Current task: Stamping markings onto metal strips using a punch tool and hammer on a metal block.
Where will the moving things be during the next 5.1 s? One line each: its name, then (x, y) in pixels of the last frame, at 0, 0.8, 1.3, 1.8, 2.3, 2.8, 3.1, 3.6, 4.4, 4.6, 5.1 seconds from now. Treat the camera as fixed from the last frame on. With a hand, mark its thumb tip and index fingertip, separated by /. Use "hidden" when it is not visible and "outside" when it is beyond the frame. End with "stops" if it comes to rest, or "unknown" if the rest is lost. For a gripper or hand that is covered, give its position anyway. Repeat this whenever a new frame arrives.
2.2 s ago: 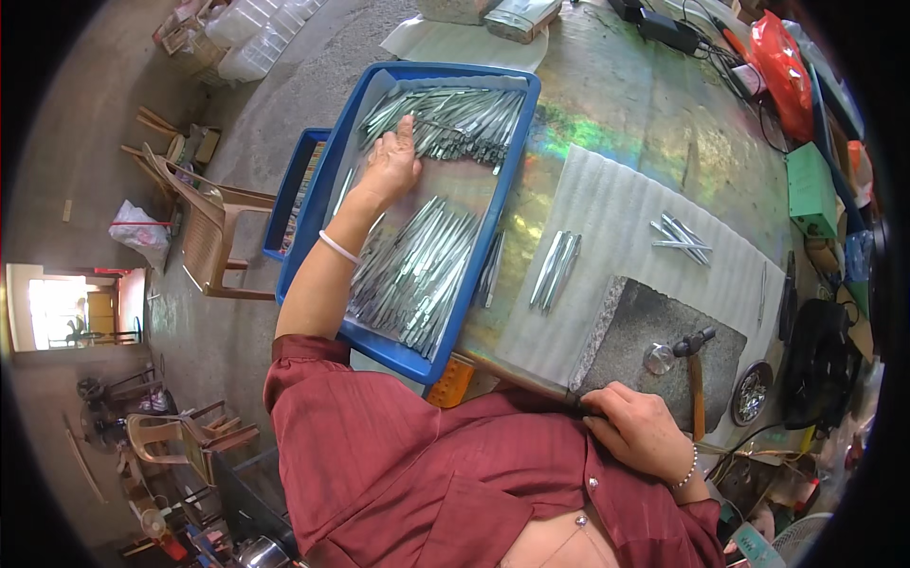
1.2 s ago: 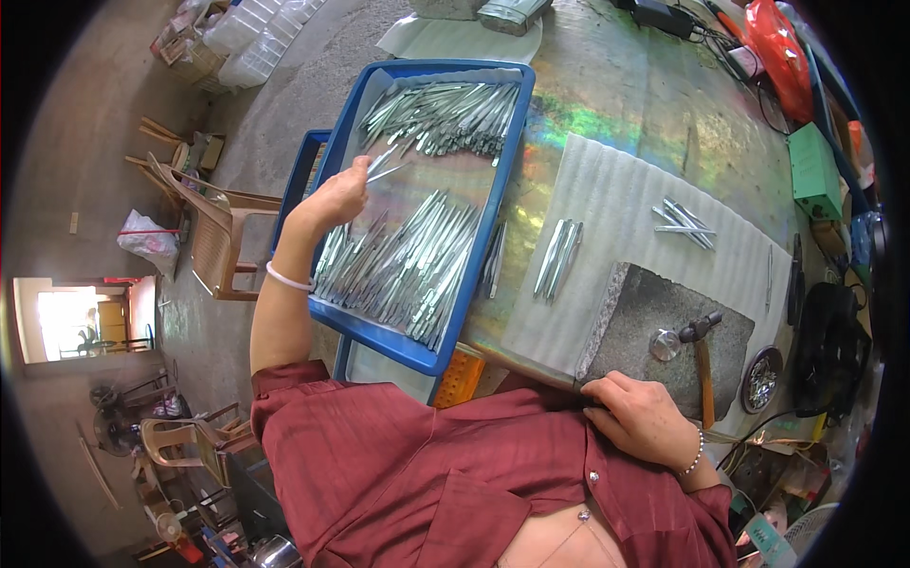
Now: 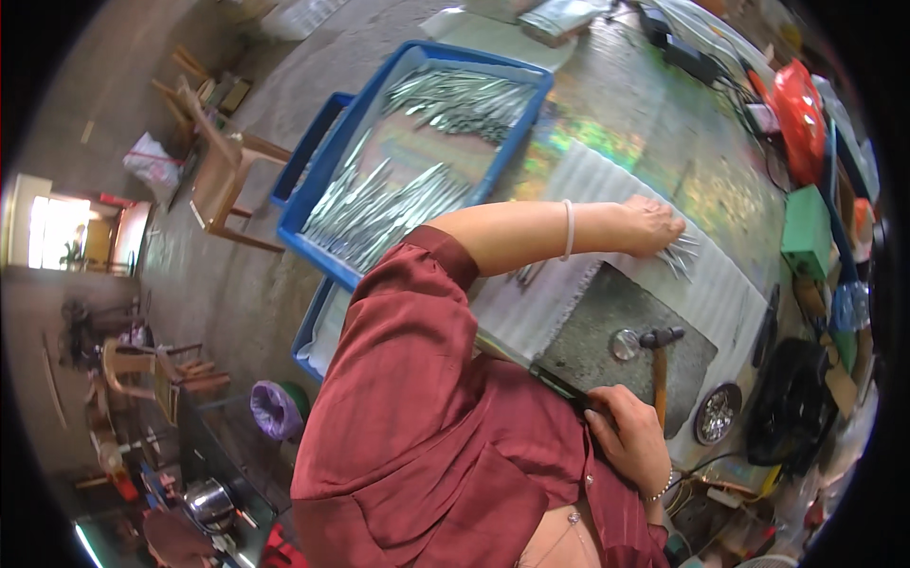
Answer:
ball-peen hammer with wooden handle: (660, 365) (660, 365) (660, 351) (700, 364) (728, 398) (733, 392) (740, 390) (751, 400) (676, 367) (664, 373) (659, 370)
small bunch of metal strips: (680, 239) (657, 226) stops
tapered silver metal strip: hidden hidden (376, 143) (594, 320) (582, 315) (596, 305) (588, 303) (578, 305) (602, 323) stops
left hand: (653, 236)/(663, 226) (417, 95)/(419, 93) (412, 170)/(419, 150) (603, 336)/(606, 324) (589, 326)/(597, 321) (607, 333)/(611, 326) (597, 329)/(603, 322) (589, 334)/(590, 324) (605, 337)/(611, 338) stops
right hand: (592, 418)/(597, 400) (552, 403)/(558, 386) (658, 382)/(676, 358) (695, 382)/(707, 371) (718, 401)/(732, 397) (725, 396)/(730, 400) (732, 396)/(736, 398) (737, 394)/(738, 397) (643, 392)/(647, 388) (628, 386)/(638, 384) (625, 382)/(633, 379)

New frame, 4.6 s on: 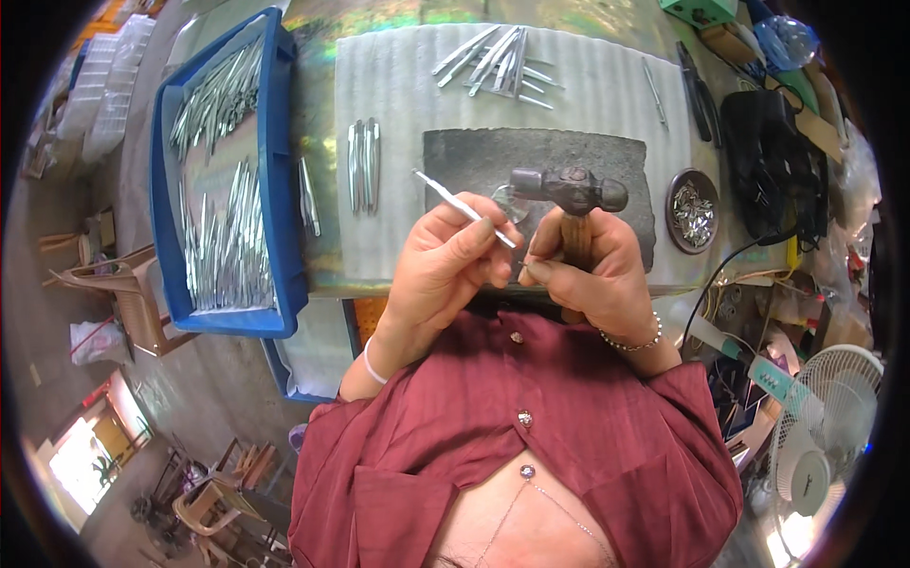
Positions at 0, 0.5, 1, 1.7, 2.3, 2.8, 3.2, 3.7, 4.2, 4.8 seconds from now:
ball-peen hammer with wooden handle: (574, 220) (562, 220) (564, 216) (543, 193) (518, 198) (498, 194) (561, 185) (584, 190) stops
tapered silver metal strip: (465, 209) (452, 215) (449, 212) (408, 214) (409, 200) (400, 202) (411, 202) (438, 204) (440, 200) (446, 203)
left hand: (474, 223)/(492, 216) (463, 230)/(483, 223) (466, 231)/(483, 221) (426, 226)/(436, 216) (453, 213)/(452, 202) (448, 217)/(447, 205) (461, 218)/(463, 207) (482, 214)/(489, 210) stops
right hand: (533, 263)/(543, 254) (522, 262)/(532, 252) (523, 255)/(536, 252) (525, 235)/(530, 182) (511, 231)/(516, 181) (505, 240)/(506, 189) (543, 217)/(549, 183) (566, 219)/(565, 180) (562, 225)/(561, 198) (560, 225)/(559, 195)

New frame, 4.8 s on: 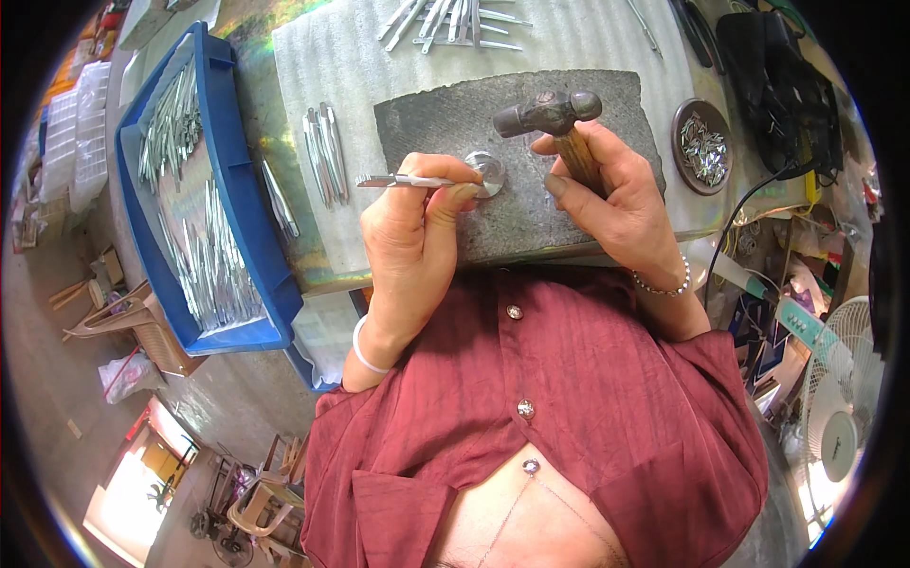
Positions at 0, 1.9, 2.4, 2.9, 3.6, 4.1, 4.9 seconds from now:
ball-peen hammer with wooden handle: (569, 142) hidden (527, 310) (576, 137) (548, 138) (538, 129) (538, 129)
tapered silver metal strip: (414, 180) (513, 197) (510, 194) (338, 177) (396, 138) (423, 137) (461, 184)
slim metal strip with pointed tip: (643, 24) (643, 24) (643, 24) (643, 24) (643, 24) (643, 24) (615, 165)
left hand: (462, 183)/(466, 179) (494, 199)/(492, 190) (490, 197)/(491, 190) (363, 182)/(402, 182) (428, 165)/(447, 159) (469, 185)/(461, 144) (461, 198)/(472, 163)
right hand: (552, 184)/(545, 148) (713, 447)/(722, 397) (660, 369)/(667, 305) (619, 177)/(601, 117) (587, 197)/(574, 130) (652, 43)/(652, 18) (635, 132)/(621, 121)

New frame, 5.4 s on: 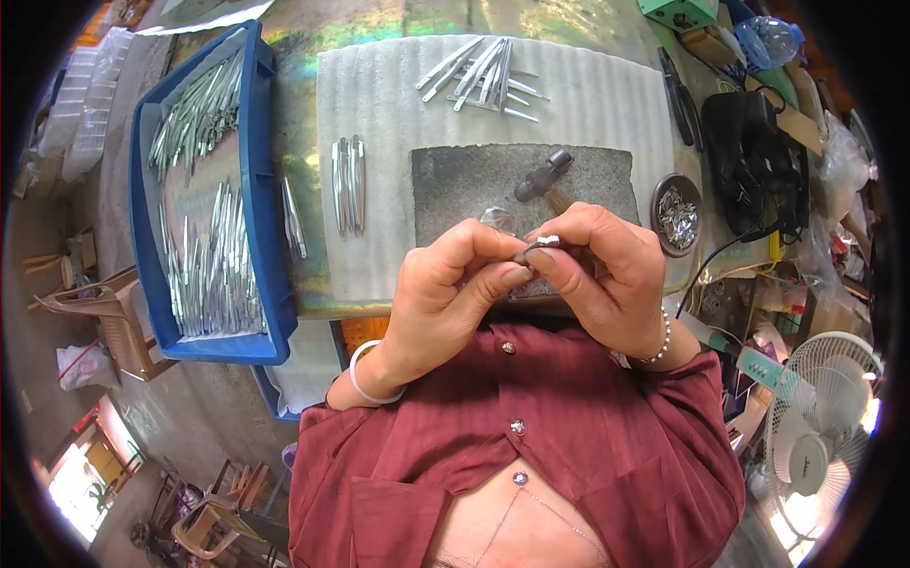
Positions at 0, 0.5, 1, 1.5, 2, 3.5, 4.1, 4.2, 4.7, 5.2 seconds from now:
tapered silver metal strip: (523, 256) (520, 252) (510, 288) (527, 301) (538, 318) (508, 290) (494, 254) (496, 243) (507, 266) (524, 269)
slim metal strip with pointed tip: (546, 243) (536, 244) (527, 243) (542, 252) (555, 269) (636, 112) stops
left hand: (516, 268)/(518, 254) (514, 272)/(511, 261) (519, 252)/(515, 255) (548, 269)/(536, 269) (560, 289)/(548, 287) (503, 304)/(498, 292) (493, 268)/(494, 257) (497, 258)/(497, 247) (513, 269)/(509, 257) (530, 277)/(523, 263)
right hand: (537, 257)/(542, 237) (522, 260)/(529, 241) (532, 201)/(543, 223) (544, 203)/(551, 222) (559, 228)/(567, 252) (518, 263)/(510, 260) (491, 211)/(485, 222) (494, 198)/(486, 208) (505, 213)/(493, 225) (527, 223)/(510, 230)

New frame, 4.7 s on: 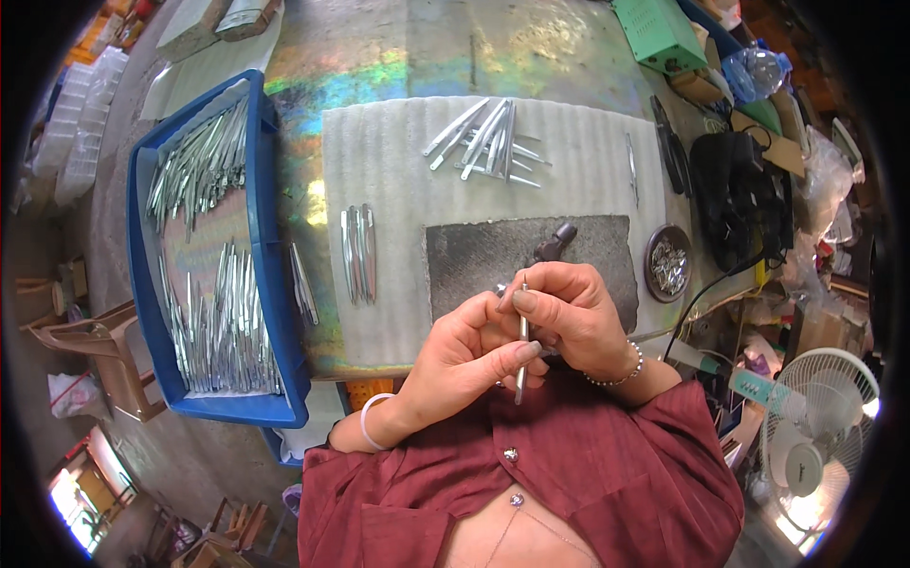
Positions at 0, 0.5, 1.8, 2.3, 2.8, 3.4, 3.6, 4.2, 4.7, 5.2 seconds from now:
tapered silver metal strip: (523, 341) (537, 341) (541, 345) (537, 345) (519, 354) (506, 378) (504, 385) (509, 390) (415, 341) (350, 238)
left hand: (529, 343)/(524, 330) (542, 346)/(535, 333) (548, 361)/(526, 349) (539, 353)/(535, 349) (522, 355)/(523, 351) (510, 386)/(499, 381) (508, 389)/(496, 387) (516, 393)/(507, 387) (379, 340)/(400, 321) (362, 236)/(346, 218)
right hand: (521, 293)/(509, 303) (540, 300)/(523, 305) (551, 308)/(539, 310) (539, 315)/(547, 314) (515, 316)/(526, 319) (503, 348)/(507, 346) (504, 355)/(509, 354) (513, 355)/(514, 354) (481, 380)/(463, 358) (529, 357)/(526, 337)

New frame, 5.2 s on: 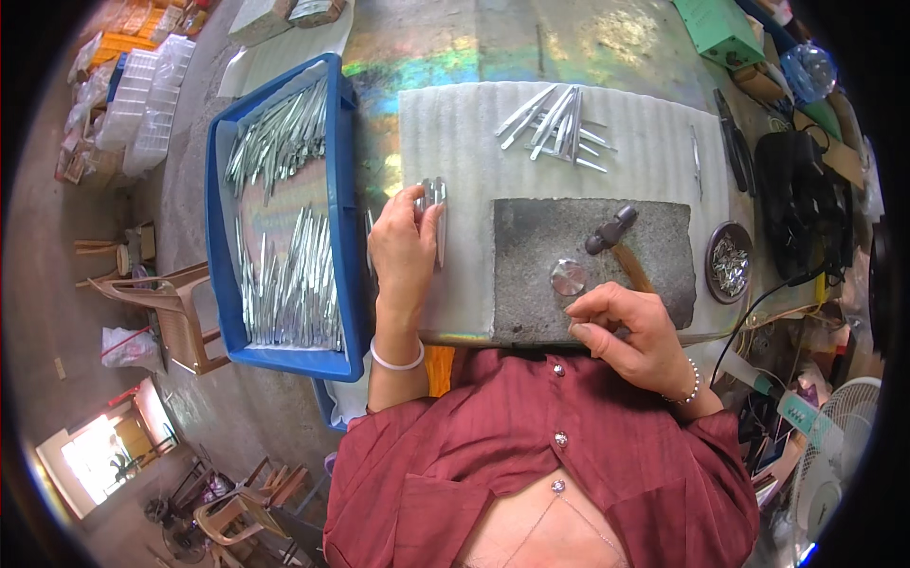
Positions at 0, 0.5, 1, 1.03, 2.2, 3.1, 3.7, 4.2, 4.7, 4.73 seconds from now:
ball-peen hammer with wooden handle: (623, 254) (623, 254) (602, 248) (601, 247) (731, 236) (766, 243) (736, 233) (638, 257) (626, 263) (626, 264)
tapered silver metal strip: (525, 109) (525, 109) (505, 106) (503, 106) (583, 269) (505, 272) (486, 274) (515, 272) (523, 276) (523, 276)
left hand: (435, 209)/(420, 191) (490, 136)/(485, 121) (475, 124)/(468, 124) (473, 126)/(465, 125) (543, 278)/(558, 268) (520, 281)/(520, 266) (524, 289)/(524, 274) (550, 292)/(555, 278) (540, 293)/(558, 290) (541, 294)/(558, 289)
right hand: (581, 334)/(580, 314) (622, 304)/(627, 283) (627, 287)/(637, 252) (627, 286)/(637, 253) (731, 253)/(737, 253) (745, 250)/(748, 253) (710, 256)/(713, 247) (610, 304)/(603, 289) (588, 320)/(597, 296) (588, 320)/(596, 296)

